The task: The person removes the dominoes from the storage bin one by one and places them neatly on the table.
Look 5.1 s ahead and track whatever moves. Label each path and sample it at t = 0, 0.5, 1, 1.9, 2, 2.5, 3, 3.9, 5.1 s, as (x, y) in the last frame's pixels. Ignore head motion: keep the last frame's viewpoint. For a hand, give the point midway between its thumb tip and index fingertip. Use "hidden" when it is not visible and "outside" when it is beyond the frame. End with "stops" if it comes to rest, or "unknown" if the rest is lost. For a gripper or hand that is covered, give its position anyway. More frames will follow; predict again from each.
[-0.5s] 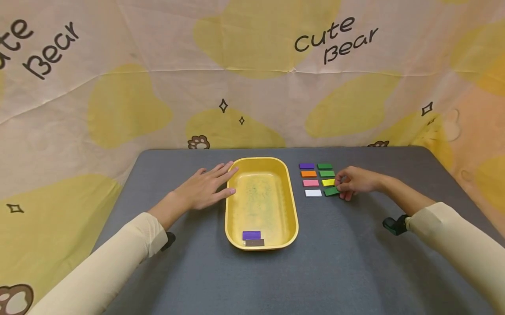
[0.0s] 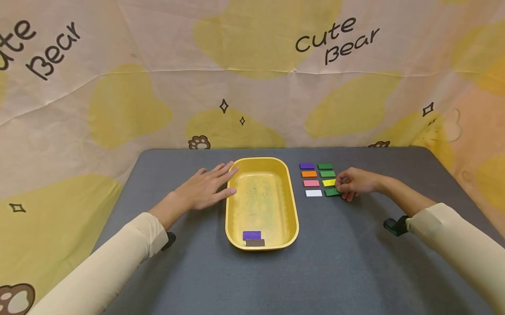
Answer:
right hand: (335, 191) (334, 186) (308, 171) (254, 199) (250, 204) (245, 220) (240, 227) (241, 239) (249, 246)

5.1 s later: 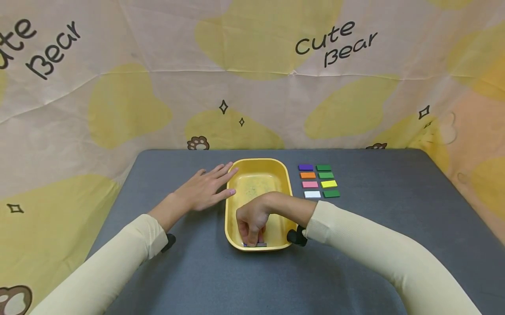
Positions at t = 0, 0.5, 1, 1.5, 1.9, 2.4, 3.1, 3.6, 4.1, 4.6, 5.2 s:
brown domino: (257, 244) (259, 244) (262, 229) (284, 204) (307, 193) (320, 191) (319, 198) (317, 201) stops
right hand: (249, 247) (251, 248) (250, 231) (272, 206) (294, 191) (314, 189) (318, 195) (319, 200) (321, 204) stops

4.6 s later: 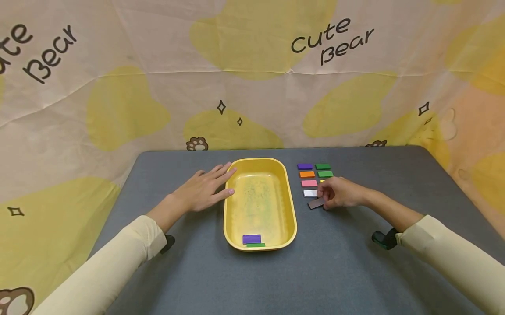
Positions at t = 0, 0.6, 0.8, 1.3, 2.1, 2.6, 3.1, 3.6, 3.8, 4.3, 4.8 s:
light green domino: (256, 245) (256, 245) (256, 245) (256, 245) (256, 245) (256, 245) (252, 246) (254, 245) (255, 245) (255, 245) (263, 229)
right hand: (320, 204) (318, 205) (318, 205) (300, 190) (259, 230) (249, 240) (250, 247) (254, 248) (254, 248) (255, 247) (264, 229)

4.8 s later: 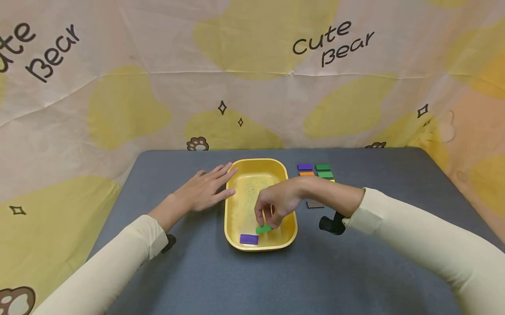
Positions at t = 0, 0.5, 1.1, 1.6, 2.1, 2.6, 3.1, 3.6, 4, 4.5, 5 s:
light green domino: (264, 229) (282, 217) (306, 194) (328, 199) (332, 202) stops
right hand: (265, 229) (283, 213) (310, 194) (331, 198) (335, 203) (339, 202) (339, 203) (326, 187) (284, 192) (254, 212) (246, 228)

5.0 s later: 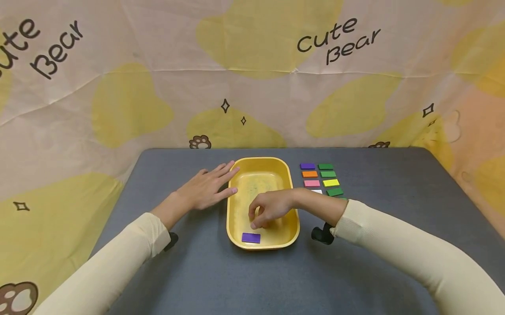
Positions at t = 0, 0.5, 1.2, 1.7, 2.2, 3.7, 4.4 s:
purple domino: (251, 238) (249, 240) (246, 242) (247, 241) (257, 231) (322, 210) (323, 215)
right hand: (249, 227) (244, 237) (245, 244) (248, 243) (258, 229) (322, 208) (323, 213)

